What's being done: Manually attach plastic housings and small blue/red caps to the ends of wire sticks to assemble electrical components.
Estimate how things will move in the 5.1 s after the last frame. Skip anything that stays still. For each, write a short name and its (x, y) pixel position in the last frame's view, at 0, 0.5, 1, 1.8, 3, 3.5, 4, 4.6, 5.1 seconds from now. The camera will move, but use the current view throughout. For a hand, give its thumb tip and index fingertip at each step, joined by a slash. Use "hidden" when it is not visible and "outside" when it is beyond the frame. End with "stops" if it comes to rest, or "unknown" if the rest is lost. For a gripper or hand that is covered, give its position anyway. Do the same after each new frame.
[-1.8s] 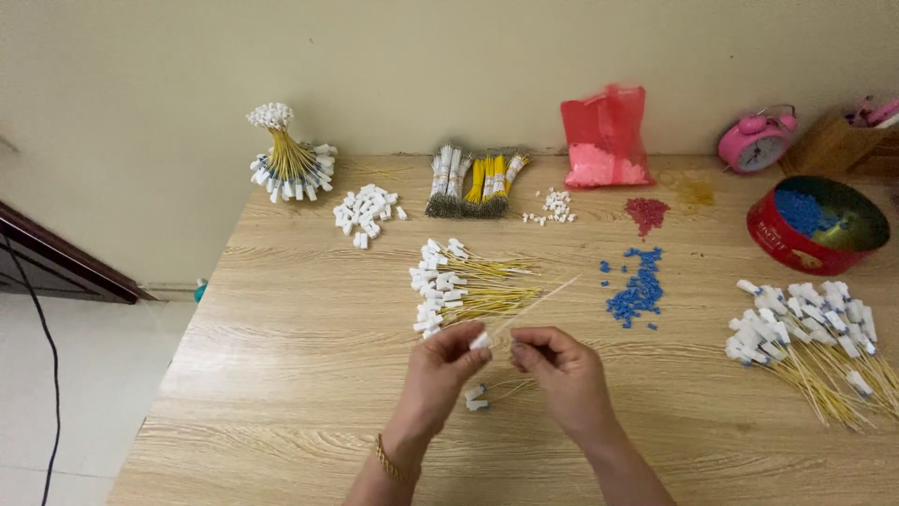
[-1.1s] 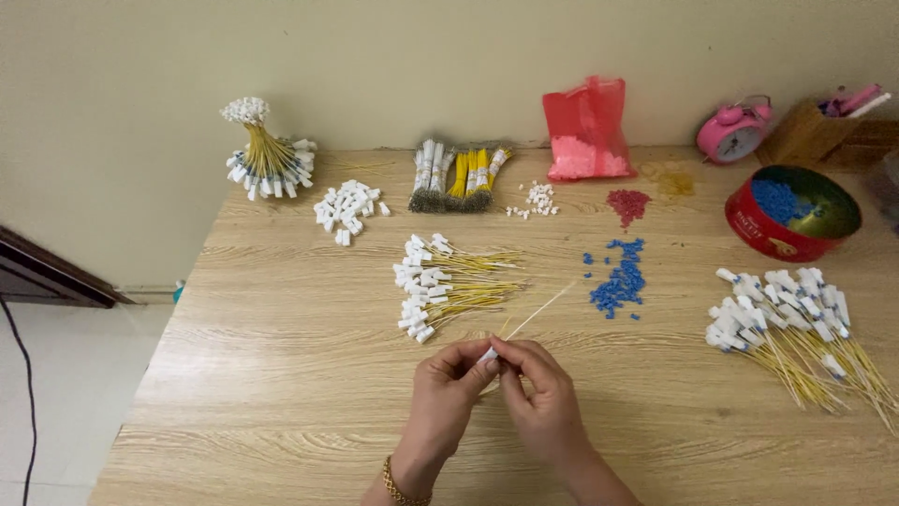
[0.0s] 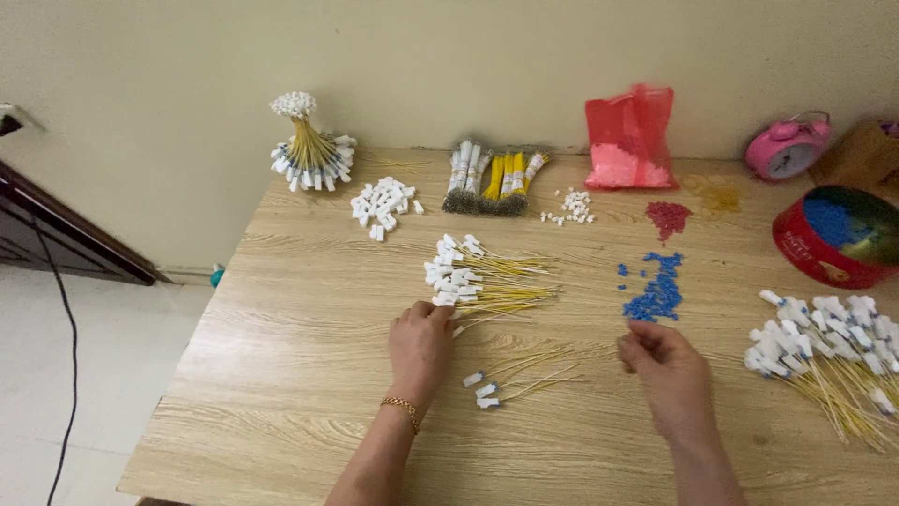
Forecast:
yellow wire with white connector: hidden (510, 348) (514, 352) (487, 388) (487, 388) hidden hidden hidden hidden
yellow wire with white connector: hidden hidden hidden hidden hidden (490, 329) (524, 354) (522, 363) (520, 362)
left hand: (454, 322)/(450, 310) (510, 356)/(514, 340) (524, 357)/(526, 344) (500, 243)/(500, 234) (455, 311)/(453, 307) (483, 334)/(494, 326) (516, 366)/(524, 359) (522, 373)/(526, 352) (516, 368)/(516, 345)
right hand: (628, 341)/(632, 331) (528, 347)/(522, 337) (529, 350)/(521, 339) (593, 342)/(589, 326) (642, 339)/(657, 345) (583, 346)/(583, 338) (535, 362)/(529, 350) (534, 363)/(527, 352) (532, 374)/(525, 350)

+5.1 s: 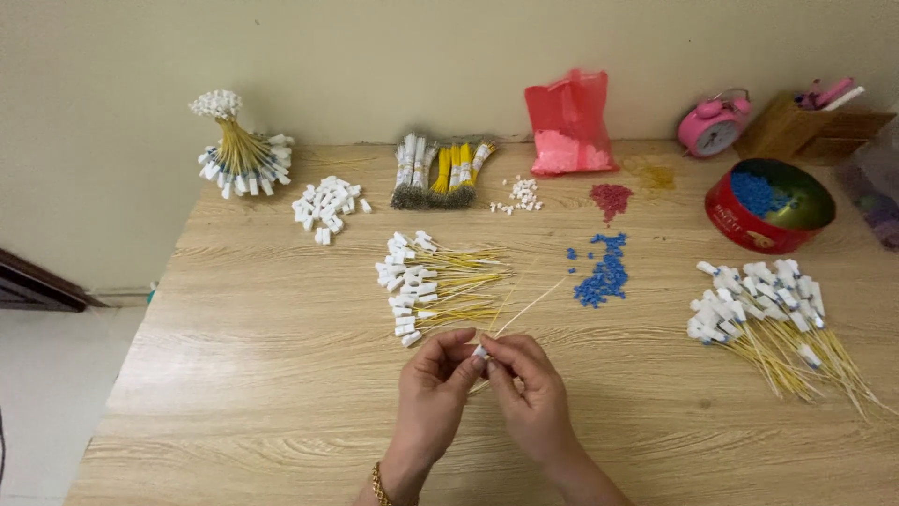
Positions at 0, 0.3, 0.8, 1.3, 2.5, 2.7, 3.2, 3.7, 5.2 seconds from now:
yellow wire with white connector: (480, 353) (455, 362) (440, 380) (440, 380) (440, 380) (440, 380) (440, 380) (440, 380) hidden
yellow wire with white connector: hidden hidden hidden hidden (478, 345) (476, 344) (476, 337) (440, 365) hidden
left hand: (478, 359)/(476, 336) (451, 364)/(456, 351) (417, 302)/(416, 289) (431, 287)/(432, 279) (478, 356)/(478, 336) (475, 355)/(473, 335) (472, 347)/(474, 326) (428, 334)/(429, 325) (472, 354)/(475, 336)
right hand: (492, 363)/(484, 340) (560, 287)/(563, 279) (569, 262)/(576, 262) (536, 311)/(534, 301) (489, 343)/(483, 333) (487, 343)/(483, 330) (502, 334)/(497, 322) (577, 292)/(579, 289) (477, 343)/(473, 330)

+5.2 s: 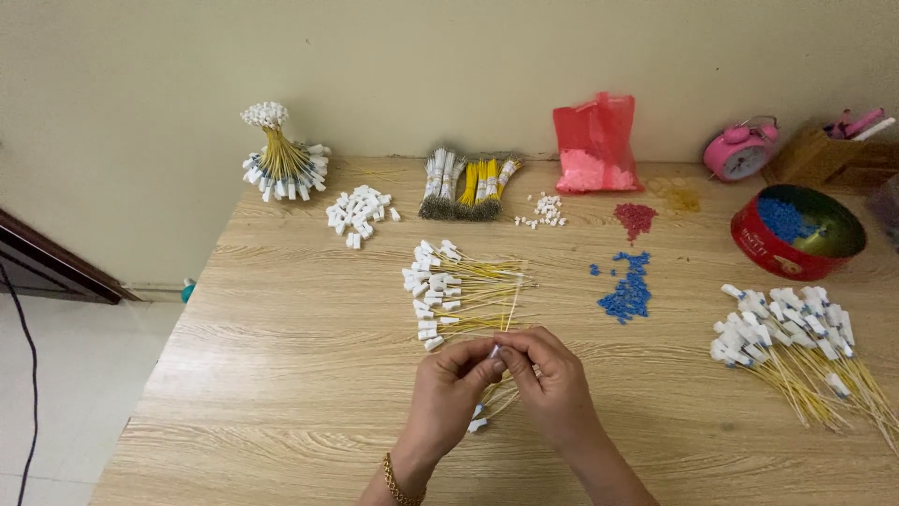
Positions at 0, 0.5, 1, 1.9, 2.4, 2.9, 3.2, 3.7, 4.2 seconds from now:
yellow wire with white connector: (494, 351) (503, 348) (507, 352) (499, 353) (503, 357) (504, 353) (508, 357) (506, 351) (476, 367)
small blue cap: hidden hidden hidden (525, 351) (510, 356) (506, 355) (507, 355) (509, 354) hidden
left hand: (496, 362)/(500, 346) (500, 349)/(506, 336) (503, 355)/(513, 348) (498, 363)/(505, 350) (505, 367)/(510, 353) (504, 363)/(511, 349) (511, 367)/(515, 352) (506, 359)/(514, 346) (469, 367)/(467, 357)
right hand: (503, 352)/(499, 339) (508, 361)/(497, 343) (510, 366)/(501, 343) (531, 357)/(523, 345) (519, 360)/(512, 352) (514, 367)/(504, 348) (522, 355)/(513, 347) (518, 370)/(507, 343) (611, 320)/(621, 319)

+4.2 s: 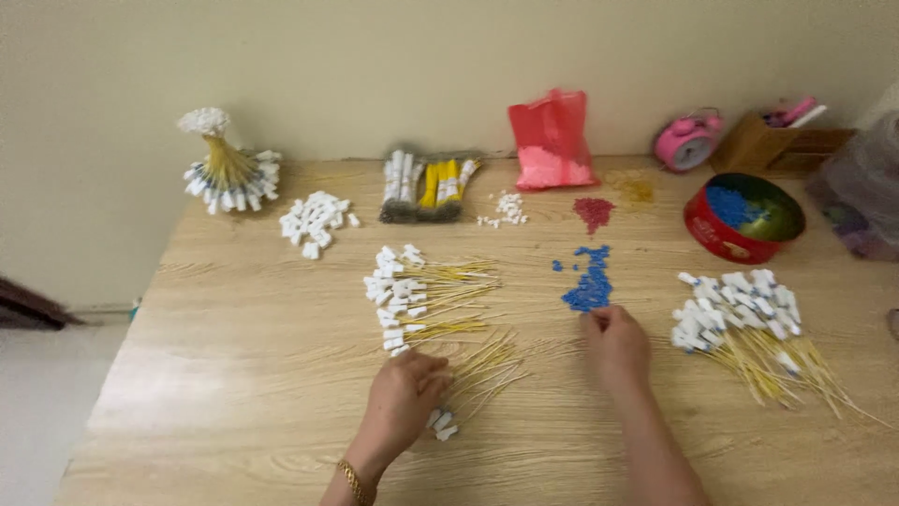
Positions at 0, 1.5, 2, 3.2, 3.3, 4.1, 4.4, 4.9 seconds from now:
yellow wire with white connector: hidden (466, 341) (471, 349) (450, 371) (447, 365) (447, 365) (447, 365) hidden
yellow wire with white connector: hidden hidden hidden (430, 329) (430, 329) (421, 329) (418, 329) (458, 349)
left hand: (445, 374)/(443, 363) (451, 348)/(466, 338) (465, 358)/(476, 343) (444, 364)/(448, 359) (428, 353)/(432, 344) (406, 343)/(404, 332) (404, 336)/(403, 324) (444, 353)/(463, 343)
right hand: (585, 315)/(595, 313) (478, 348)/(472, 337) (481, 347)/(471, 341) (612, 317)/(619, 311) (608, 315)/(619, 314) (561, 319)/(558, 309) (532, 329)/(529, 317) (468, 351)/(462, 341)

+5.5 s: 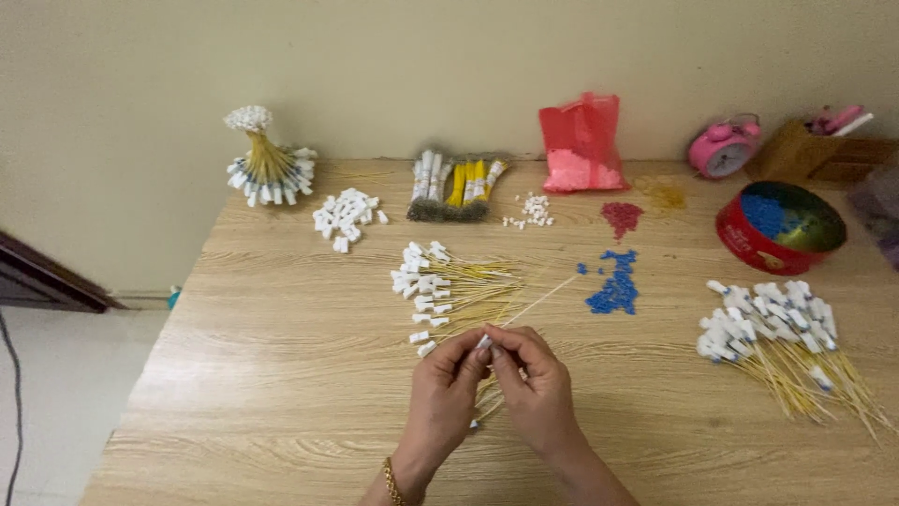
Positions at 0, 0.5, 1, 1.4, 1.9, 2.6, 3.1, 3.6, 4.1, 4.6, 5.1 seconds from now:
yellow wire with white connector: (485, 343) (479, 348) (456, 353) (456, 353) hidden hidden hidden hidden hidden hidden hidden
yellow wire with white connector: (420, 319) (420, 319) (423, 324) (425, 327) (441, 330) (482, 340) (463, 360) (457, 354) hidden hidden hidden
yellow wire with white connector: (426, 349) hidden hidden hidden hidden hidden hidden (430, 344) (473, 332) (488, 337) (491, 335)
left hand: (485, 353)/(491, 334) (480, 354)/(480, 345) (421, 347)/(418, 330) (423, 332)/(419, 326) (438, 337)/(446, 327) (479, 349)/(485, 339) (462, 365)/(463, 356) (426, 350)/(426, 340) (472, 341)/(476, 321) (481, 347)/(483, 328) (481, 344)/(486, 333)
right hand: (494, 351)/(486, 332) (565, 323)/(564, 310) (589, 304)/(597, 303) (567, 317)/(561, 312) (494, 342)/(488, 336) (491, 352)/(483, 331) (587, 320)/(592, 313) (595, 308)/(606, 315) (501, 342)/(496, 327) (503, 339)/(496, 327) (498, 348)/(490, 326)

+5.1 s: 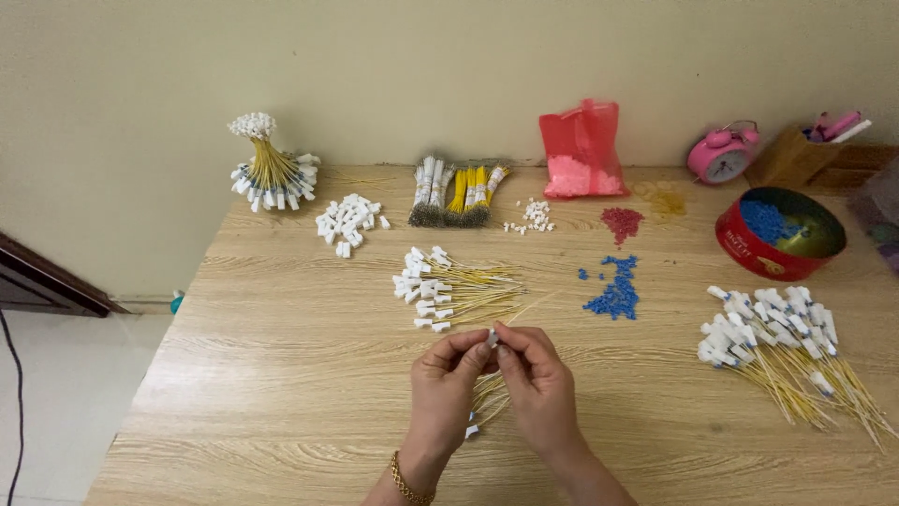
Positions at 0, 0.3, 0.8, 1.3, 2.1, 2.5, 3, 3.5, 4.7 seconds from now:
yellow wire with white connector: (493, 339) (479, 363) (457, 357) hidden hidden hidden hidden hidden hidden
yellow wire with white connector: (441, 326) (441, 326) (439, 327) (457, 333) (487, 347) (489, 351) (492, 342) (466, 355) hidden
yellow wire with white connector: hidden hidden hidden hidden (430, 314) (430, 314) (430, 314) (430, 314) (473, 348)
left hand: (484, 347)/(488, 337) (476, 362)/(479, 354) (438, 337)/(437, 325) (456, 338)/(457, 330) (485, 357)/(491, 346) (488, 360)/(493, 350) (486, 347)/(486, 338) (430, 333)/(430, 318) (475, 357)/(481, 348)
right hand: (501, 351)/(493, 329) (552, 331)/(550, 318) (582, 305)/(586, 305) (514, 340)/(510, 332) (500, 344)/(491, 337) (502, 346)/(492, 340) (510, 346)/(504, 326) (612, 309)/(627, 320) (510, 349)/(499, 344)

